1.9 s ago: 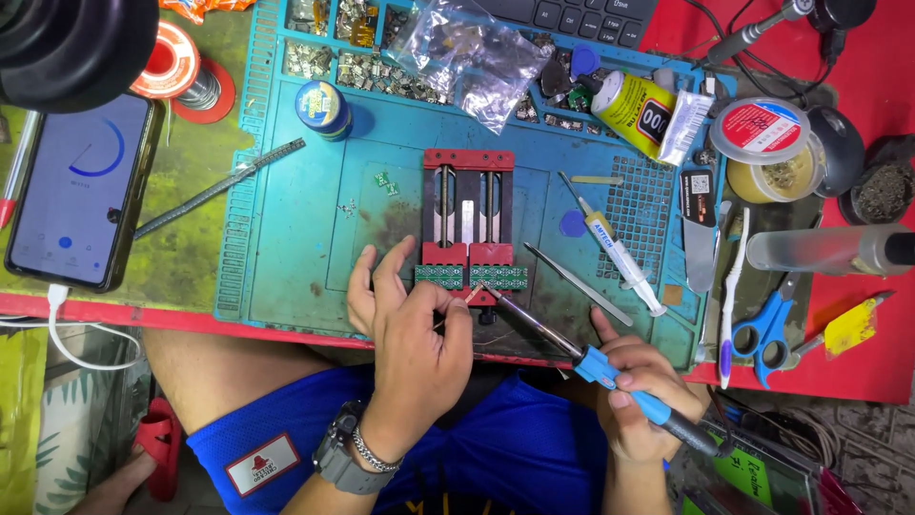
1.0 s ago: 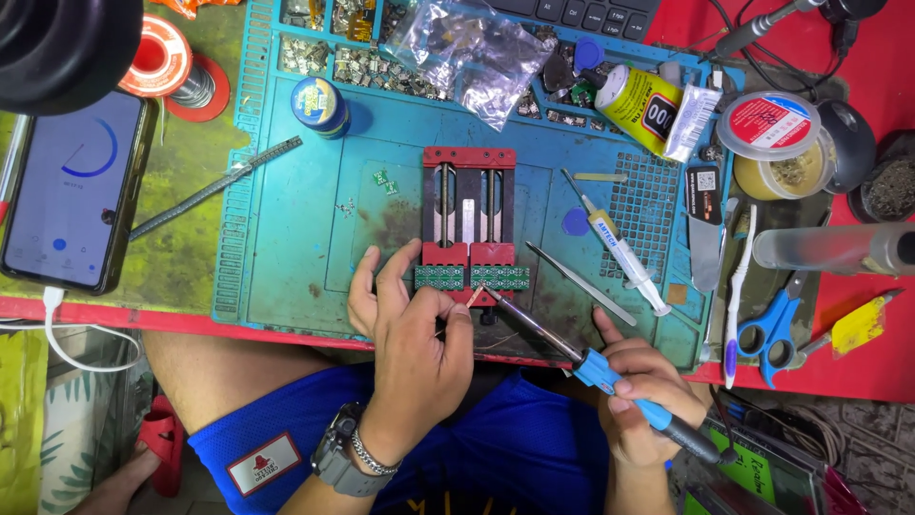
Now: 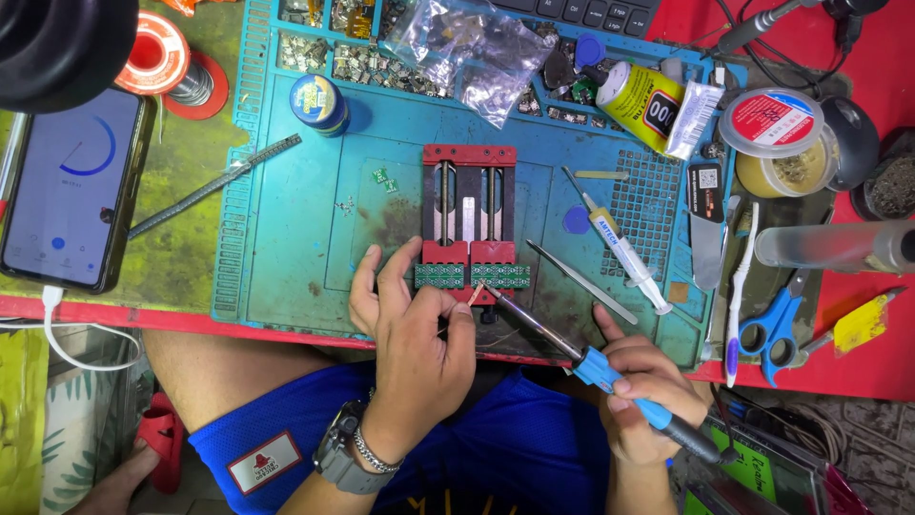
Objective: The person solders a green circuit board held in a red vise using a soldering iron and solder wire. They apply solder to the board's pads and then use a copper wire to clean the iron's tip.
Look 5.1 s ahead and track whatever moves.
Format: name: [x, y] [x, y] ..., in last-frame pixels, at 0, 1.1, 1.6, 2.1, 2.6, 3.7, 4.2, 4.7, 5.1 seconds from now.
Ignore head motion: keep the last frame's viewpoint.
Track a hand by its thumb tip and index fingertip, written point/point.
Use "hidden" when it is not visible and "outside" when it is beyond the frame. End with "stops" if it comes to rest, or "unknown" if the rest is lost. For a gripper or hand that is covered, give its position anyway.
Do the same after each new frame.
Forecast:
right hand: [616, 397]/[613, 390] [618, 397]/[614, 390] [631, 393]/[627, 389] [623, 397]/[621, 390] [623, 397]/[621, 390] [628, 391]/[626, 384] [637, 389]/[637, 382] [628, 391]/[627, 383] [634, 393]/[630, 387]

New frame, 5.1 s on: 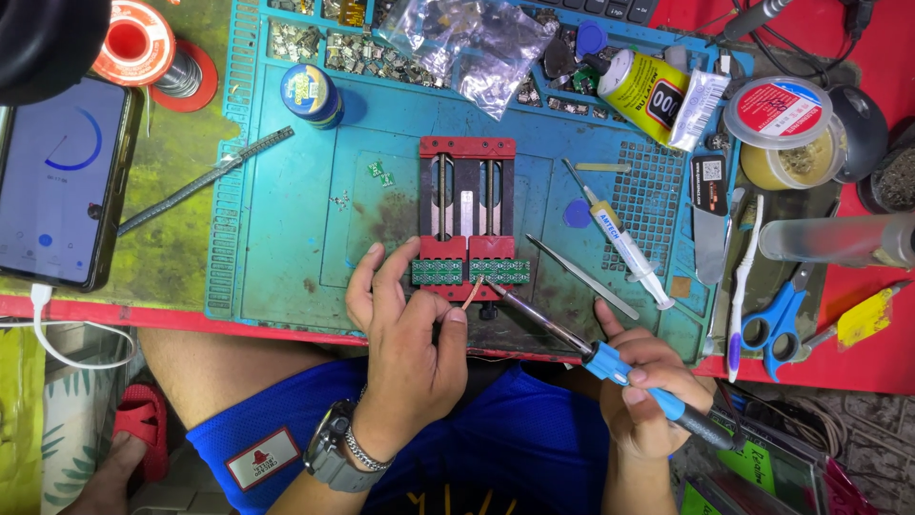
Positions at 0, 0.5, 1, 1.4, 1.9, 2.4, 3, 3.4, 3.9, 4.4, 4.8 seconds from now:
right hand: [635, 389]/[631, 384] [621, 400]/[617, 393] [621, 402]/[618, 395] [625, 402]/[620, 395] [639, 403]/[634, 393] [624, 401]/[621, 395] [621, 398]/[619, 393] [623, 401]/[618, 393] [639, 404]/[631, 393] [622, 397]/[619, 394] [622, 400]/[618, 391]

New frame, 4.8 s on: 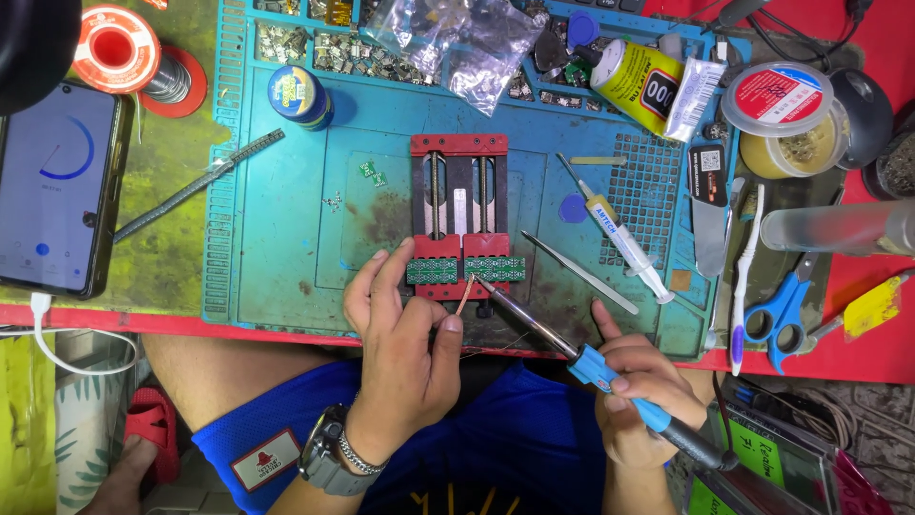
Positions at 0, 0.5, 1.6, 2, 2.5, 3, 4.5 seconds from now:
right hand: [616, 398]/[613, 389] [624, 402]/[620, 391] [617, 394]/[613, 391] [615, 397]/[613, 392] [636, 399]/[630, 392] [631, 397]/[627, 393] [620, 394]/[617, 387]

